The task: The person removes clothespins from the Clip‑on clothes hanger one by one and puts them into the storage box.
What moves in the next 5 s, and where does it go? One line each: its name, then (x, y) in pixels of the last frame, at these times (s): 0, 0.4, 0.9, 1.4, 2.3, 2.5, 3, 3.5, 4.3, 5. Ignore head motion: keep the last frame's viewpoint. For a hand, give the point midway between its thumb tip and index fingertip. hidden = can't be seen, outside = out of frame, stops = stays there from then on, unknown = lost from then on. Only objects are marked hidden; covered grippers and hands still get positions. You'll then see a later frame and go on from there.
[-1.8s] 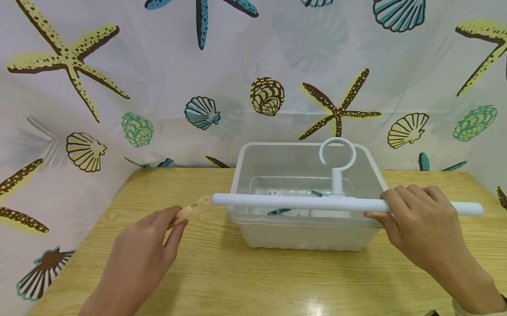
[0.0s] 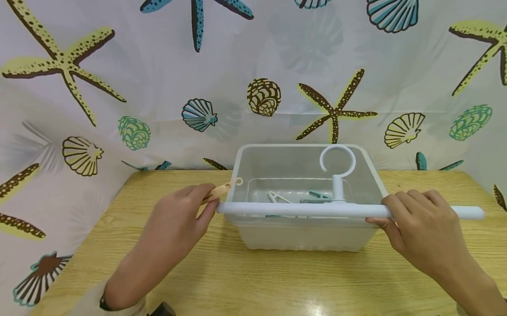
white plastic clothes hanger: (340, 209) (342, 212) (344, 214) (346, 216) (348, 219) (349, 218) (348, 219) (344, 222) (338, 229) (334, 242)
pale orange clothespin: (218, 191) (232, 186) (240, 180) (246, 180) (253, 169) (304, 206) stops
left hand: (209, 194) (220, 188) (227, 183) (233, 183) (240, 171) (239, 172) (242, 203) (232, 217) (225, 228) (218, 239)
right hand: (355, 210) (358, 212) (360, 215) (361, 217) (364, 220) (364, 220) (364, 220) (359, 223) (352, 226) (350, 237)

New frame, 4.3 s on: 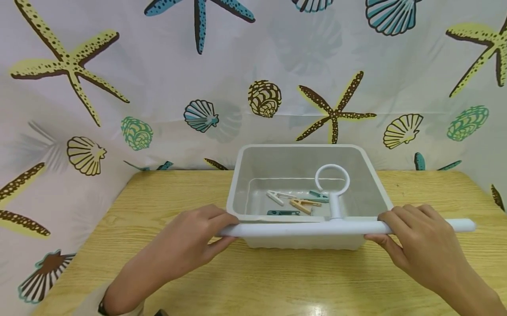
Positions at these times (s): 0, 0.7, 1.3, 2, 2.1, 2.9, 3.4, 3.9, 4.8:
white plastic clothes hanger: (337, 226) (334, 239) (337, 241) (338, 251) (338, 252) (338, 267) (334, 274) (329, 280) (314, 306)
left hand: (227, 226) (220, 237) (223, 238) (225, 245) (226, 247) (229, 263) (229, 271) (228, 276) (218, 292)
right hand: (352, 224) (350, 234) (352, 235) (355, 244) (355, 245) (354, 258) (350, 263) (344, 268) (322, 294)

